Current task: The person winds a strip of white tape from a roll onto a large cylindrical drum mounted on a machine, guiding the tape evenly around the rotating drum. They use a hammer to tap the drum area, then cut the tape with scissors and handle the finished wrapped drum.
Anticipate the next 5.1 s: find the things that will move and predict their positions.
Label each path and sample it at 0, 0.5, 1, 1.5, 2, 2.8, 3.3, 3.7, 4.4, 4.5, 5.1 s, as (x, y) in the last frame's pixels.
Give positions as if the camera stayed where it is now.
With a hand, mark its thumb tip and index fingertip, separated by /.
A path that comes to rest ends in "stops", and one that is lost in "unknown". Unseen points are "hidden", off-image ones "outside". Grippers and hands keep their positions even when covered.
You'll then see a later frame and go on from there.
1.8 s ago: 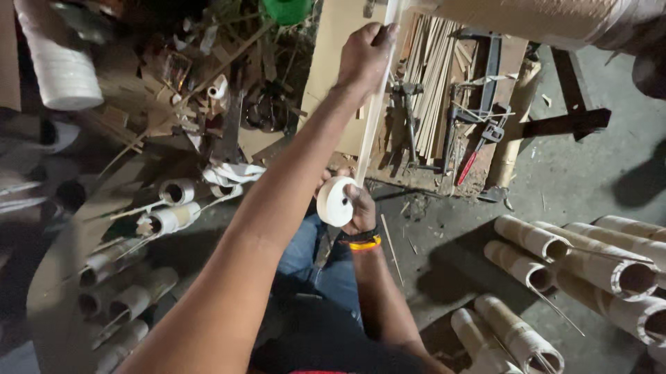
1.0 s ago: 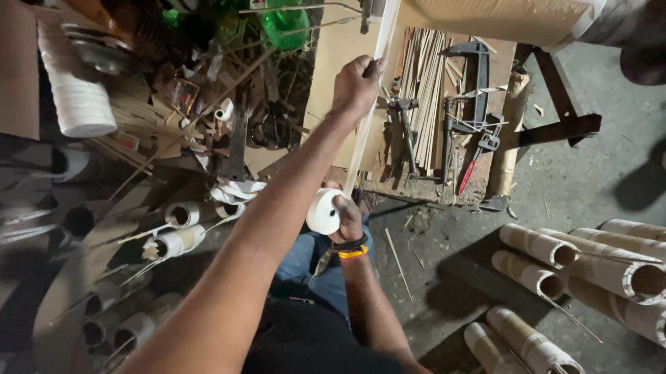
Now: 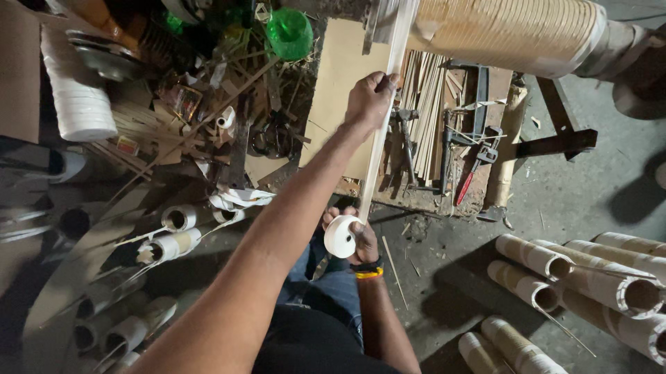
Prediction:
white tape roll: (342, 236) (339, 231) (341, 233) (347, 224) (349, 221) (352, 221) (358, 199) (356, 203) (354, 215) (356, 221) (388, 243)
left hand: (399, 74)/(390, 93) (402, 73)/(397, 86) (402, 72)/(399, 86) (404, 69)/(395, 89) (405, 73)/(401, 89) (405, 79)/(394, 97) (420, 35)/(415, 49) (431, 25)/(419, 48) (424, 47)/(420, 54) (423, 50)/(419, 57) (443, 33)/(437, 53)
right hand: (358, 225)/(347, 216) (353, 220)/(342, 212) (355, 221)/(345, 214) (359, 215)/(349, 209) (363, 210)/(353, 201) (363, 211)/(354, 203) (370, 185)/(361, 176) (373, 185)/(364, 170) (369, 197)/(359, 187) (365, 207)/(356, 199) (388, 230)/(377, 218)

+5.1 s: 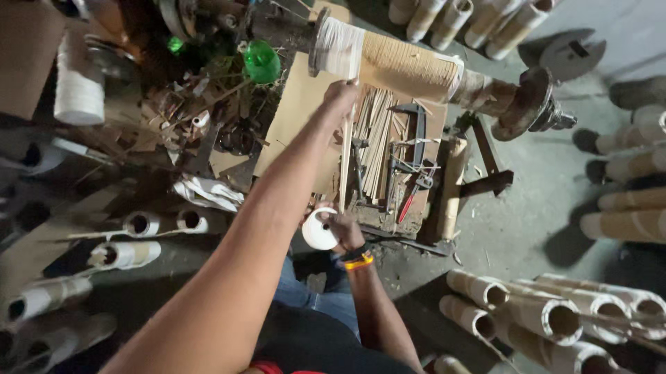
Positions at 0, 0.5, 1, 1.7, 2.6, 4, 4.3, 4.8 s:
white tape roll: (322, 229) (361, 221) (398, 226) (438, 247) (414, 224) (415, 216) (408, 199) (405, 185)
left hand: (365, 70)/(365, 86) (376, 46)/(375, 57) (393, 52)/(396, 68) (425, 67)/(429, 81) (452, 67)/(450, 86) (443, 97)/(438, 105) (446, 90)/(440, 96) (439, 101)/(429, 112)
right hand: (322, 216)/(315, 208) (363, 203)/(349, 195) (396, 216)/(381, 212) (439, 234)/(426, 228) (419, 209)/(407, 202) (420, 206)/(408, 195) (414, 190)/(401, 180) (411, 178)/(401, 166)

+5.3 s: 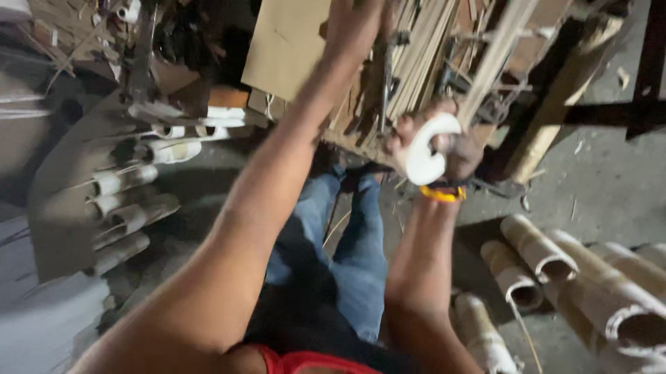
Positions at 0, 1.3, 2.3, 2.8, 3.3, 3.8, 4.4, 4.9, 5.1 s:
white tape roll: (432, 150) (415, 149) (412, 138) (416, 119) (417, 115) (416, 114) (423, 110) (399, 123) (403, 115)
metal hammer: (387, 64) outside outside outside outside outside outside outside outside
left hand: outside/(393, 8) outside outside outside outside outside outside outside outside
right hand: (447, 145)/(442, 118) (427, 145)/(415, 119) (422, 132)/(410, 108) (428, 112)/(413, 86) (421, 110)/(406, 85) (426, 102)/(411, 78) (433, 101)/(415, 71) (421, 114)/(410, 89) (420, 110)/(405, 77)

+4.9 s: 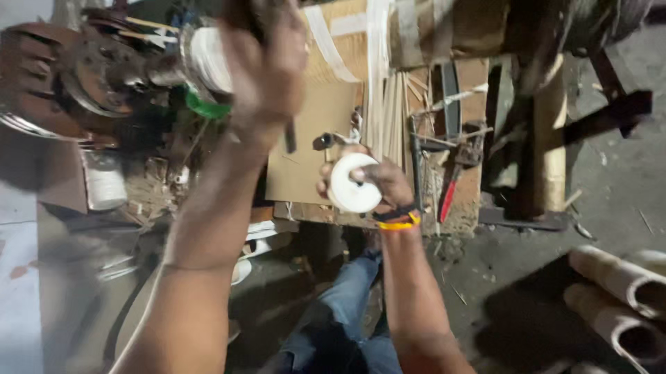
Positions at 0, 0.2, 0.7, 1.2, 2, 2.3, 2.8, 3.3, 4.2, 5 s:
white tape roll: (354, 183) (353, 177) (350, 186) (352, 198) (352, 157) (354, 160) (352, 173) (350, 161) (361, 175) (362, 167)
metal hammer: (277, 47) (289, 45) (311, 21) (296, 54) (331, 47) (310, 28) (263, 43) (348, 58) (331, 43) (346, 41)
left hand: (285, 5)/(297, 15) (330, 15)/(330, 22) (330, 22)/(322, 37) (297, 12)/(309, 47) (340, 49)/(329, 61) (316, 14)/(324, 44) (278, 66)/(297, 75) (366, 49)/(361, 52) (344, 34)/(341, 49) (369, 23)/(358, 32)
right hand: (365, 172)/(353, 158) (362, 169)/(345, 152) (353, 178)/(338, 165) (356, 190)/(343, 171) (354, 148)/(341, 134) (354, 160)/(342, 140) (355, 166)/(342, 147) (354, 152)/(341, 136) (366, 167)/(355, 149) (362, 156)/(346, 138)

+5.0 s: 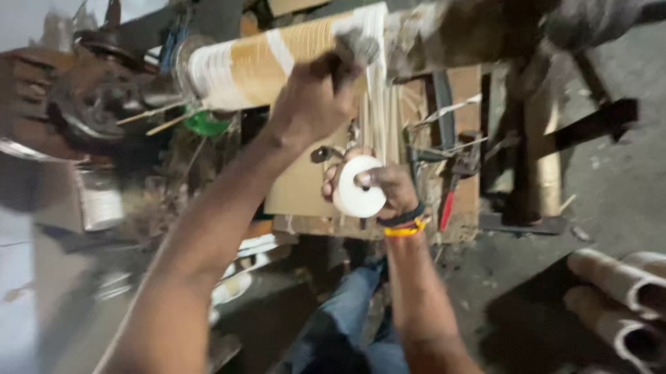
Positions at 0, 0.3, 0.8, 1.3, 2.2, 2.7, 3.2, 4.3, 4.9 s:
white tape roll: (360, 186) (362, 192) (354, 177) (348, 195) (350, 223) (350, 223) (348, 209) (334, 289) (334, 285)
metal hammer: (341, 66) (341, 75) (283, 49) (334, 79) (328, 76) (307, 67) (323, 178) hidden hidden
left hand: (363, 50)/(352, 57) (355, 63)/(348, 47) (313, 72)/(320, 85) (343, 79)/(348, 73) (335, 73)/(335, 70) (343, 68)/(338, 69) (330, 156)/(323, 169) (374, 61)/(380, 82) (375, 76)/(378, 95)
right hand: (360, 174)/(344, 158) (363, 187)/(347, 166) (360, 171)/(345, 154) (352, 192)/(339, 181) (356, 223)/(346, 204) (351, 219)/(343, 204) (356, 200)/(344, 183) (341, 283)/(332, 262) (339, 283)/(330, 262)

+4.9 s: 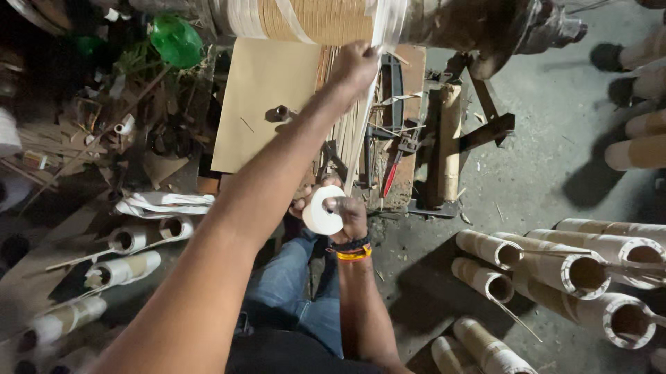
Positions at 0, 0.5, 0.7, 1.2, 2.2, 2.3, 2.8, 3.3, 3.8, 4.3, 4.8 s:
white tape roll: (325, 210) (316, 236) (316, 237) (317, 214) (323, 196) (323, 195) (320, 178) (323, 164) (328, 152) (321, 141) (334, 136)
left hand: (385, 34)/(380, 53) (374, 68)/(370, 81) (372, 73)/(370, 86) (370, 78)/(368, 88) (367, 79)/(363, 88) (366, 77)/(362, 86) (370, 55)/(365, 63) (374, 59)/(374, 62) (353, 83)/(329, 68) (336, 144)/(322, 134) (341, 145)/(338, 154)
right hand: (330, 208)/(323, 189) (320, 232)/(317, 216) (318, 236)/(316, 221) (324, 210)/(320, 200) (330, 191)/(323, 179) (325, 190)/(320, 180) (323, 166)/(314, 151) (331, 152)/(316, 135) (333, 127)/(316, 115) (320, 131)/(313, 125) (326, 142)/(336, 111)

